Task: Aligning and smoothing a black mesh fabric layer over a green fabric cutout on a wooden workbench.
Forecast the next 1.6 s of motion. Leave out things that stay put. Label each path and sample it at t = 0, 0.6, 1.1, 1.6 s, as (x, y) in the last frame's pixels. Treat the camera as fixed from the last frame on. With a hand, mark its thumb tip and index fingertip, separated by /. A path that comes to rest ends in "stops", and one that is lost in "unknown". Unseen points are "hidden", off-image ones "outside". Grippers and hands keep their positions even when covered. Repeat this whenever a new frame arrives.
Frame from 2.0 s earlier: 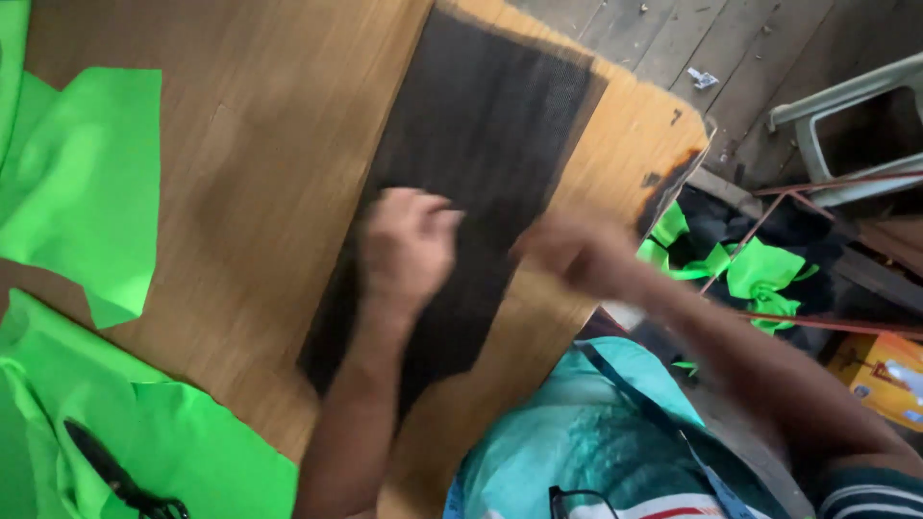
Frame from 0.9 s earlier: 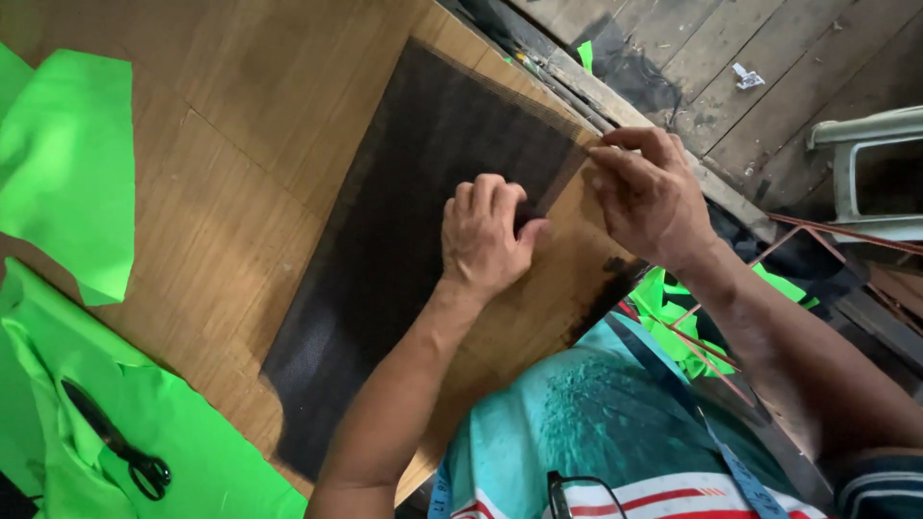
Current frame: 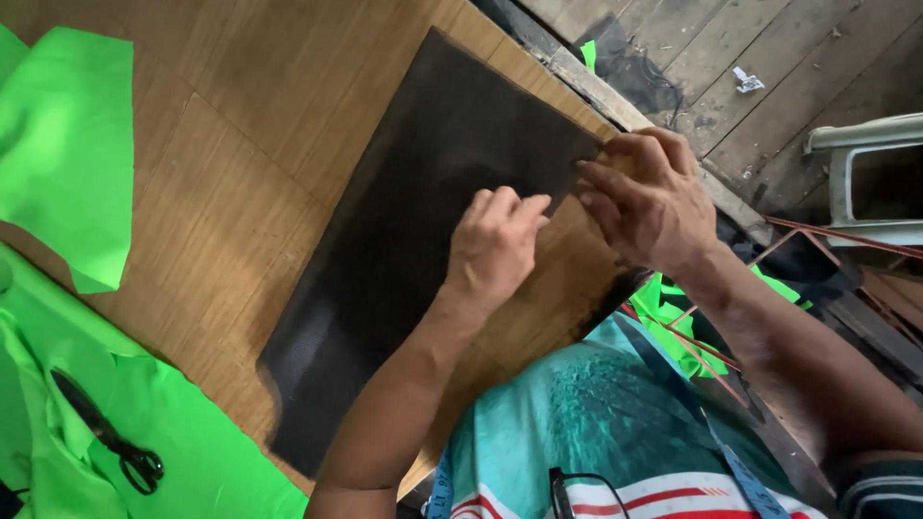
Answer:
black mesh fabric piece: (408, 248) (410, 246) (411, 249) (413, 267)
right hand: (578, 194)/(579, 170) (598, 179)/(593, 167) (600, 180)/(596, 170) (585, 206)/(567, 194)

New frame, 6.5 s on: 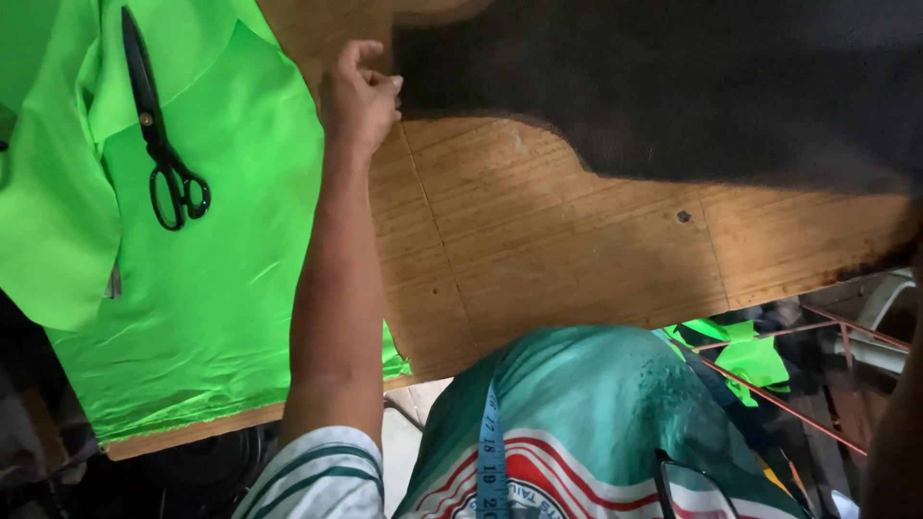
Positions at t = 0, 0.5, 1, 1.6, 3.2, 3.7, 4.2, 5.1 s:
black mesh fabric piece: (692, 79) (700, 81) (711, 76) (723, 80) (671, 112) (661, 119) (671, 111) (670, 107)
left hand: (397, 81)/(386, 52) (394, 88)/(387, 54) (396, 88)/(393, 60) (548, 145)/(565, 141) (554, 188)/(567, 173) (540, 190)/(540, 194) stops

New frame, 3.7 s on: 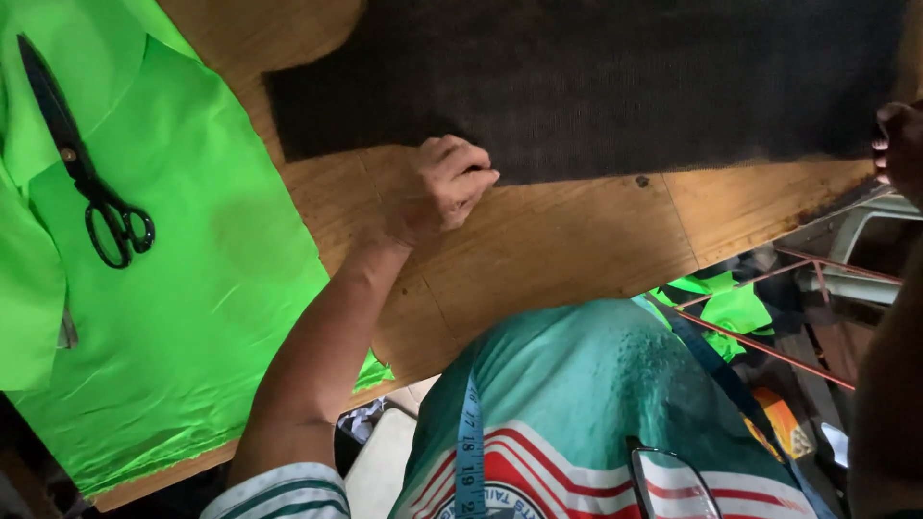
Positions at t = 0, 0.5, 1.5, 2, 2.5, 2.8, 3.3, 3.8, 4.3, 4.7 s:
black mesh fabric piece: (613, 79) (622, 69) (619, 65) (614, 57) (570, 50) (570, 53) (586, 49) (575, 46) (571, 43) (568, 48)
left hand: (491, 169)/(492, 173) (485, 165)/(500, 171) (489, 164)/(496, 172) (485, 172)/(500, 170) (361, 116)/(354, 97) (338, 57)/(315, 25) outside (505, 10)/outside (372, 11)/outside (316, 82)/(295, 77)
right hand: (869, 114)/(878, 133) (890, 113)/(899, 119) (896, 100)/(912, 117) (602, 177)/(606, 121) (597, 183)/(597, 128) stops

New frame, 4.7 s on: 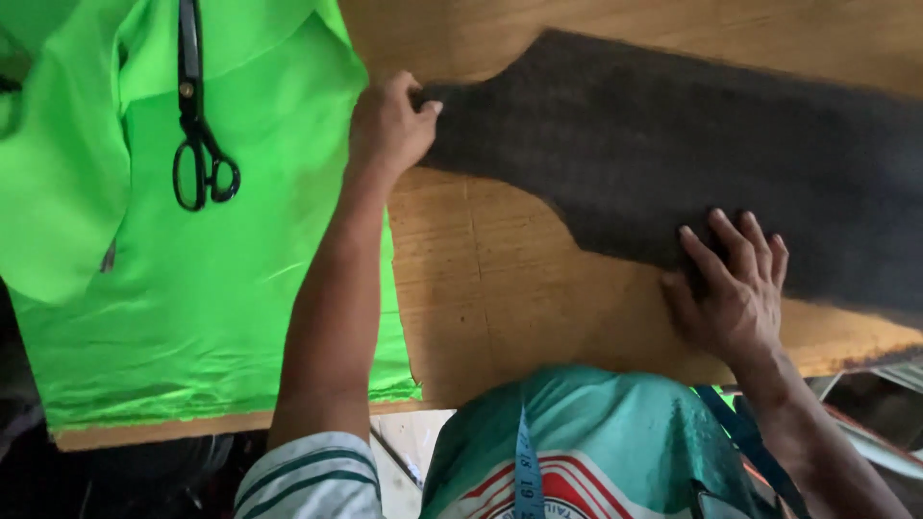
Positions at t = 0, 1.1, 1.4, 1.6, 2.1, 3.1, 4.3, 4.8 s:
black mesh fabric piece: (678, 159) (716, 182) (739, 189) (745, 191) (731, 188) (709, 172) (687, 180) outside
left hand: (434, 106)/(417, 97) (410, 116)/(401, 55) (663, 185)/(688, 166) (678, 192)/(692, 178) (666, 173)/(706, 151) (692, 156)/(709, 82) (551, 55)/(575, 43) outside
right hand: (668, 276)/(683, 234) (713, 277)/(736, 238) (706, 282)/(728, 249) (724, 285)/(745, 247) (910, 138)/outside outside (862, 121)/(876, 112) (913, 190)/(899, 185)

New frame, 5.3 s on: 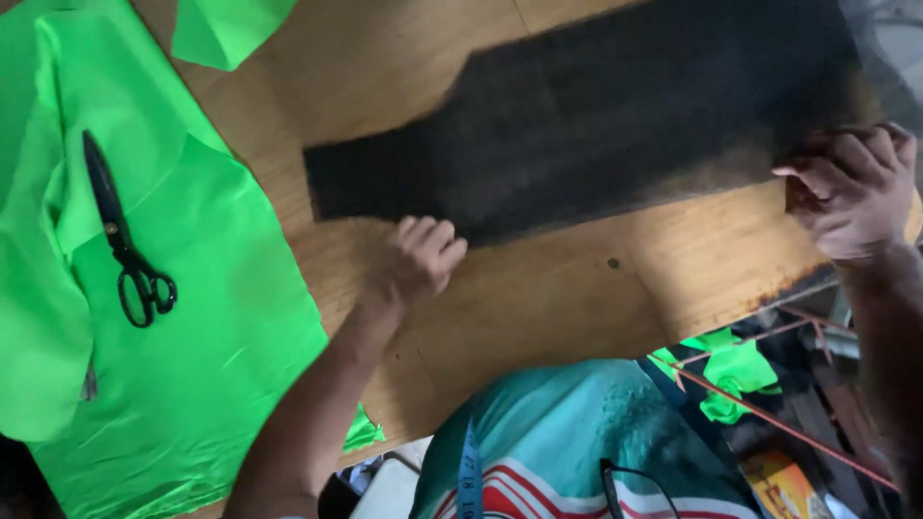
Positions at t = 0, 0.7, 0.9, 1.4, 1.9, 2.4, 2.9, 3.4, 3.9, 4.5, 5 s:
black mesh fabric piece: (591, 127) (585, 172) (576, 173) (549, 181) (548, 187) (624, 197) (647, 174) (682, 180) (724, 179) (738, 173) (728, 181)
left hand: (453, 233)/(448, 250) (455, 278)/(458, 289) (455, 283)/(460, 289) (446, 294)/(456, 288) (420, 239)/(388, 184) (528, 267)/(522, 205) (527, 275)/(527, 212) (696, 112)/(701, 95) (836, 68)/(840, 66) (863, 63)/(868, 49) (867, 63)/(867, 57)
right hand: (800, 164)/(779, 168) (784, 208)/(774, 190) (612, 220)/(631, 150) (592, 231)/(606, 157) (585, 246)/(598, 176) (666, 241)/(698, 172) (779, 252)/(834, 186) (786, 267)/(825, 207) (771, 275)/(818, 216) (865, 260)/(888, 244) (870, 263)/(879, 267)

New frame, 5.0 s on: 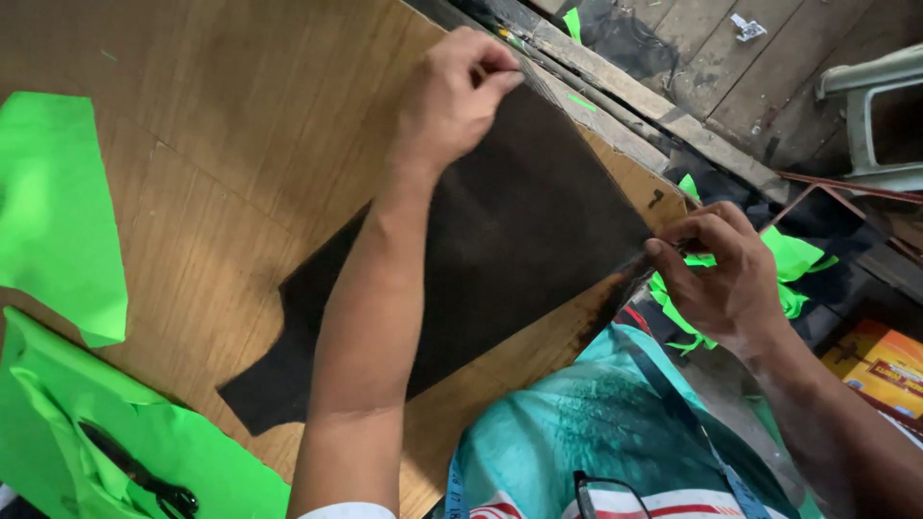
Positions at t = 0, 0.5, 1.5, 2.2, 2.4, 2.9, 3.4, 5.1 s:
black mesh fabric piece: (461, 252) (464, 251) (460, 251) (456, 254) (454, 258) (362, 280) (393, 283) (409, 259)
left hand: (518, 76)/(510, 75) (529, 79)/(524, 76) (526, 89)/(522, 51) (517, 73)/(512, 79) (493, 61)/(488, 65) (492, 52)/(485, 56) (459, 258)/(420, 218) (362, 411)/(326, 383)
right hand: (651, 246)/(664, 244) (654, 250)/(666, 248) (648, 248)/(662, 243) (643, 234)/(655, 212) (564, 225)/(581, 139) (504, 251)/(500, 163) (508, 248)/(511, 151) (586, 87)/(568, 107)

